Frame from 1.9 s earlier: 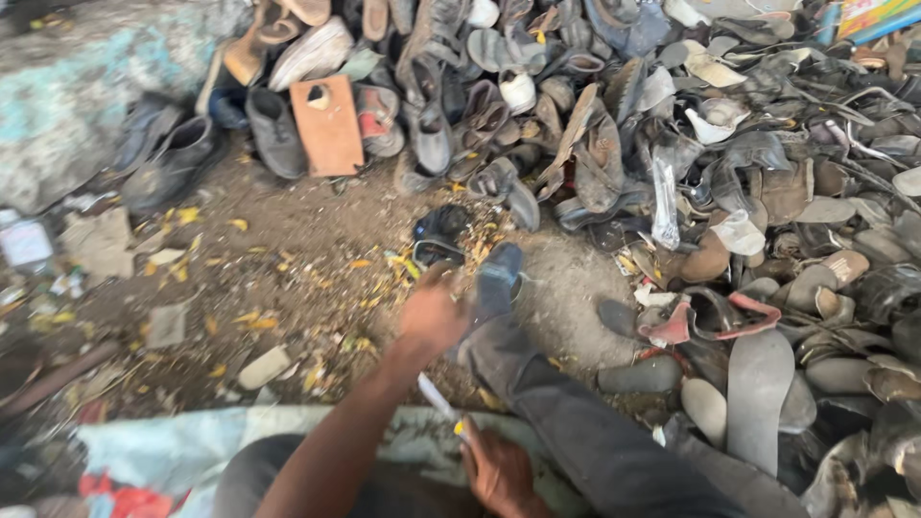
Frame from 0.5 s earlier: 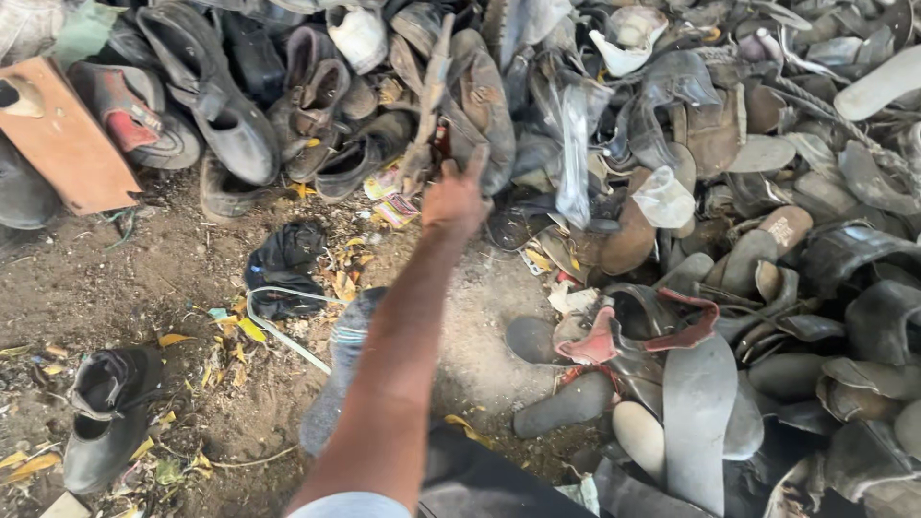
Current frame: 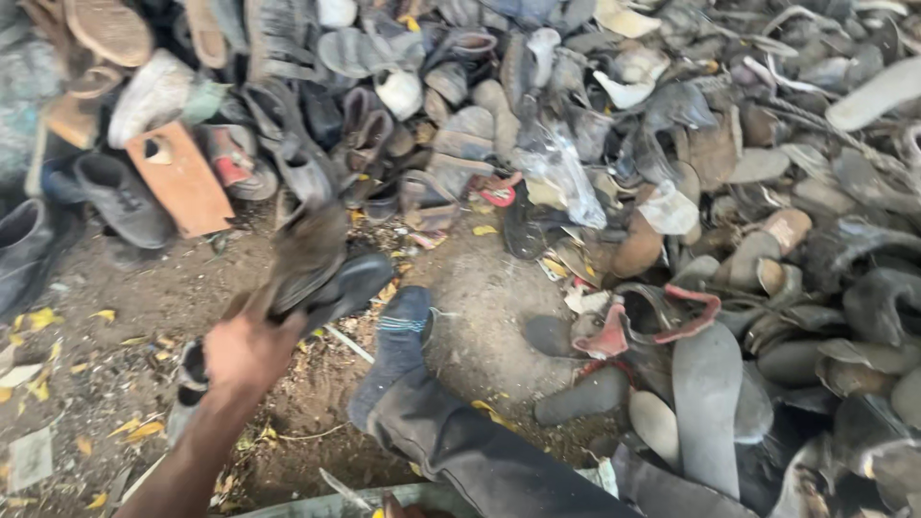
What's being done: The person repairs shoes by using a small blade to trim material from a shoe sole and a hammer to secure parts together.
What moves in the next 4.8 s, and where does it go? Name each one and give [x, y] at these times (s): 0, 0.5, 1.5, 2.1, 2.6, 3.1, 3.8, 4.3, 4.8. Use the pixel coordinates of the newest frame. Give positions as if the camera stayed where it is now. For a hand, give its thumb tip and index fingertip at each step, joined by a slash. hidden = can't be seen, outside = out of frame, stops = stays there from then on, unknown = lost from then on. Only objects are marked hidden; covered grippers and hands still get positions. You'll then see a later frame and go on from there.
small knife with yellow-banded handle: hidden hidden outside outside outside outside outside outside [390, 493]
brown strapped sandal (sole): [439, 194] [465, 192] [332, 398] outside [289, 486] [304, 498] [322, 488] stops
bunch of worn dark sandals: [319, 270] [160, 416] stops
left hand: [302, 317]/[278, 271] [472, 216]/[423, 183] [315, 457]/[277, 431] outside outside/[325, 515] outside/[340, 483] [374, 454]/[348, 425] [362, 453]/[361, 445] [363, 457]/[358, 455]

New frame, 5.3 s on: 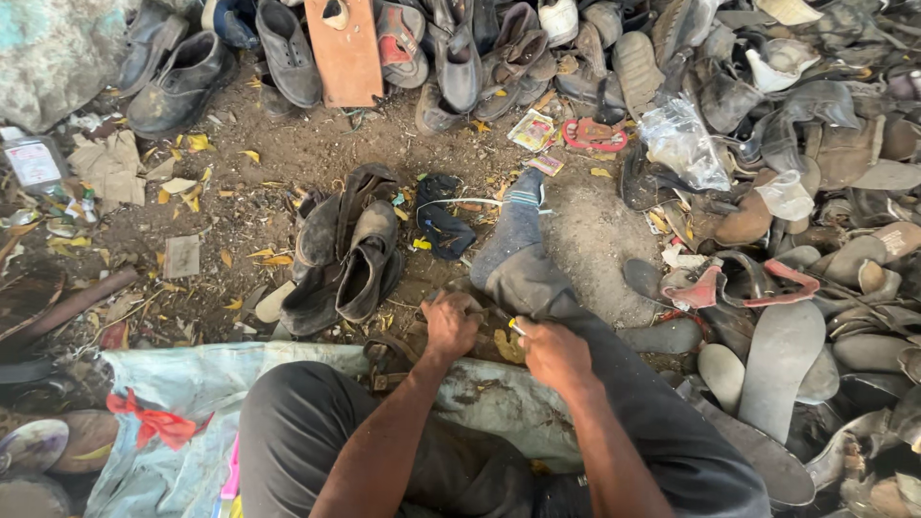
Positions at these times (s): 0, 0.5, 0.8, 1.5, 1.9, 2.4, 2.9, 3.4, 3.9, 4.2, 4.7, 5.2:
small knife with yellow-banded handle: [509, 324] [507, 326] [502, 325] [497, 324] [495, 326] [506, 350] [501, 335] [478, 322] [470, 317] [452, 305] [450, 315] [437, 343]
left hand: [480, 316]/[478, 315] [480, 318]/[476, 318] [482, 317]/[478, 316] [477, 323]/[479, 321] [477, 324]/[479, 321] [475, 319]/[477, 316] [434, 282]/[433, 285] [456, 318]/[438, 282] [442, 291]/[435, 288] [436, 286]/[427, 283] [435, 283]/[429, 283] [402, 257]/[402, 249]
right hand: [525, 338]/[517, 319] [518, 345]/[515, 325] [516, 350]/[513, 331] [516, 361]/[515, 338] [514, 365]/[513, 348] [509, 373]/[511, 353] [512, 364]/[517, 339] [482, 350]/[488, 329] [479, 348]/[481, 326] [457, 321]/[457, 307] [460, 339]/[461, 335] [452, 363]/[444, 346]

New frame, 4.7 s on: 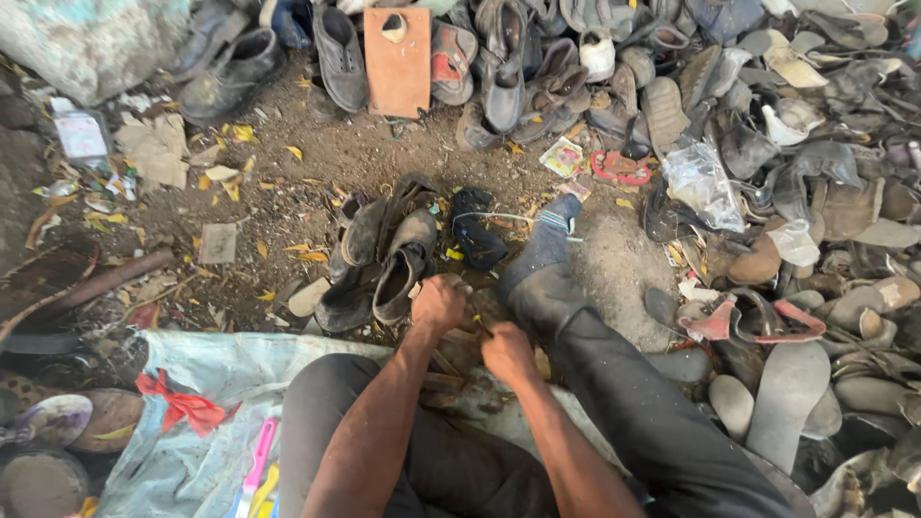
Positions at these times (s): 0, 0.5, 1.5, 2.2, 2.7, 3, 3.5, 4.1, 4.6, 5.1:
small knife with yellow-banded handle: [479, 322] [467, 349] [542, 381] [519, 348] [519, 358] [516, 358] [512, 365] [525, 354] [501, 364] [473, 318]
brown strapped sandal (sole): [460, 335] [472, 327] [489, 333] [477, 341] [473, 343] [472, 343] [469, 347] [476, 333] [470, 329] [476, 322]
left hand: [470, 290]/[463, 289] [443, 261]/[442, 253] [516, 354]/[485, 315] [493, 332]/[495, 328] [487, 333]/[494, 333] [480, 327]/[491, 329] [481, 331]/[488, 334] [469, 317]/[440, 293] [460, 298]/[448, 303] [461, 292]/[454, 298]
right hand: [488, 348]/[488, 343] [481, 371]/[473, 353] [539, 414]/[548, 393] [525, 377]/[526, 358] [526, 385]/[527, 364] [524, 383]/[523, 366] [519, 390]/[515, 377] [530, 389]/[530, 374] [507, 401]/[506, 380] [480, 338]/[481, 325]

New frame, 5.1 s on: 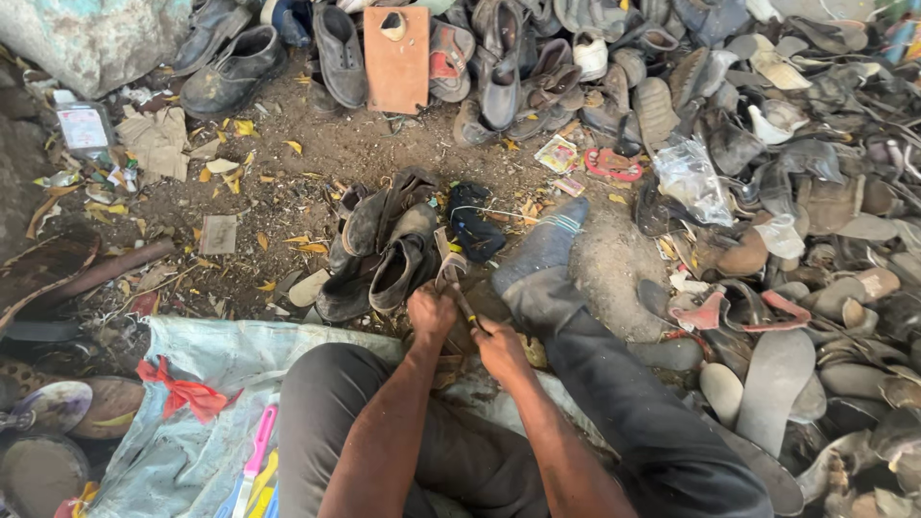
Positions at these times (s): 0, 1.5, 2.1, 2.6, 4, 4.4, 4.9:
small knife with yellow-banded handle: [466, 309] [470, 344] [461, 337] [454, 335] [541, 379] [533, 371] [511, 357]
brown strapped sandal (sole): [469, 314] [476, 323] [469, 319] [467, 320] [487, 324] stops
left hand: [454, 285]/[447, 291] [462, 301]/[451, 299] [441, 294]/[435, 299] [437, 293]/[432, 296] [502, 364]/[493, 333] [504, 363]/[482, 325] [486, 358]/[472, 342]
right hand: [473, 328]/[474, 316] [470, 351]/[469, 341] [469, 352]/[472, 336] [461, 349]/[464, 336] [543, 414]/[548, 390] [539, 405]/[539, 393] [523, 393]/[525, 382]

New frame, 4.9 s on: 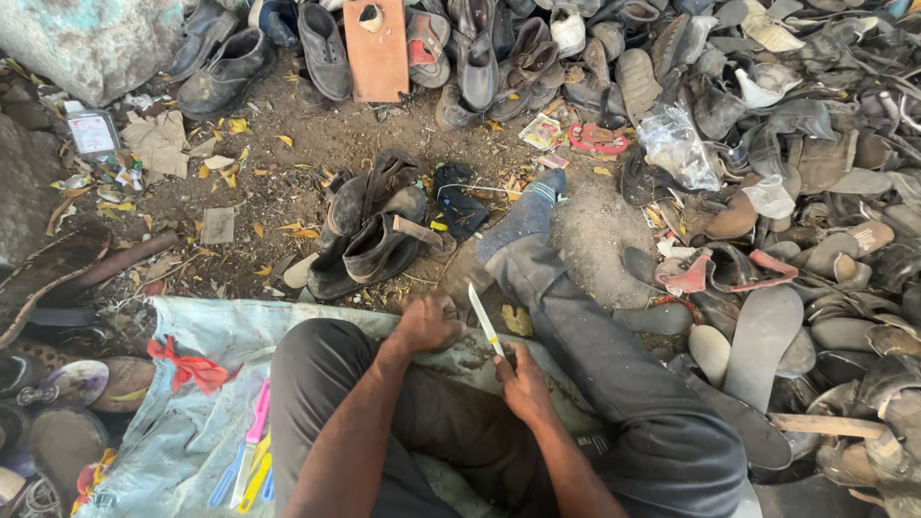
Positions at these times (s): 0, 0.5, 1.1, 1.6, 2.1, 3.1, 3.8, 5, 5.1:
small knife with yellow-banded handle: [486, 324] [477, 313] [471, 312] [471, 319] [473, 336] [469, 351] [469, 333] [454, 304] [450, 304]
brown sandal heel strap: [435, 314] [439, 314] [439, 320] [437, 318] [436, 318] [401, 292] [406, 308] [430, 314] [429, 316]
left hand: [461, 326]/[450, 312] [454, 327]/[444, 318] [452, 322]/[441, 312] [446, 326]/[440, 313] [438, 316]/[439, 309] [401, 276]/[403, 275] [437, 296]/[435, 294] [430, 308]/[426, 303] [431, 308]/[427, 303]
right hand: [497, 358]/[501, 348] [488, 342]/[488, 329] [484, 336]/[482, 331] [480, 344]/[481, 337] [479, 357]/[480, 344] [476, 375]/[478, 357] [476, 357]/[478, 336] [458, 321]/[457, 311] [458, 322]/[458, 314]

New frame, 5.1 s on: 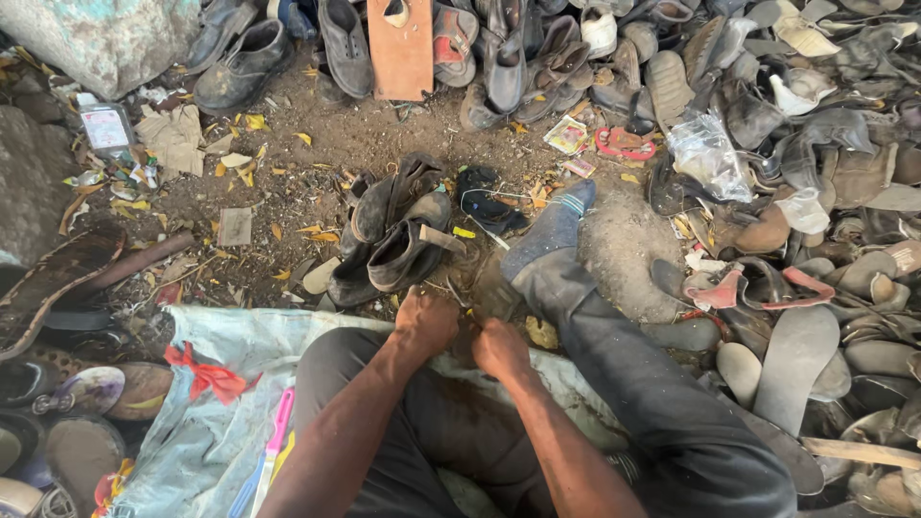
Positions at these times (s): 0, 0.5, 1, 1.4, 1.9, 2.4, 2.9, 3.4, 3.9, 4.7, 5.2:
small knife with yellow-banded handle: [471, 315] hidden hidden hidden hidden [483, 352] [500, 361] [518, 371] [540, 344] [528, 341] [540, 340]
brown strapped sandal (sole): [489, 302] [491, 308] [491, 309] [492, 307] [492, 311] [490, 313] [492, 317] [494, 319] [490, 307] [51, 314] hidden
brown sandal heel strap: [449, 328] [453, 334] [453, 335] [454, 336] [452, 337] [441, 334] [422, 312] outside hidden hidden hidden
left hand: [452, 320]/[446, 315] [455, 331]/[449, 326] [454, 334]/[448, 327] [456, 336]/[454, 334] [453, 345]/[451, 337] [447, 338]/[441, 336] [430, 302]/[423, 297] [788, 511]/[850, 432] [510, 344]/[464, 295] [171, 321]/[94, 304] [414, 252]/[411, 244]
right hand: [479, 334]/[478, 326] [483, 348]/[487, 343] [488, 355]/[489, 347] [495, 365]/[495, 355] [493, 375]/[491, 333] [489, 379]/[490, 352] [475, 383]/[475, 360] [525, 404]/[535, 377] [531, 374]/[537, 356] [523, 376]/[529, 352] [534, 374]/[540, 355]

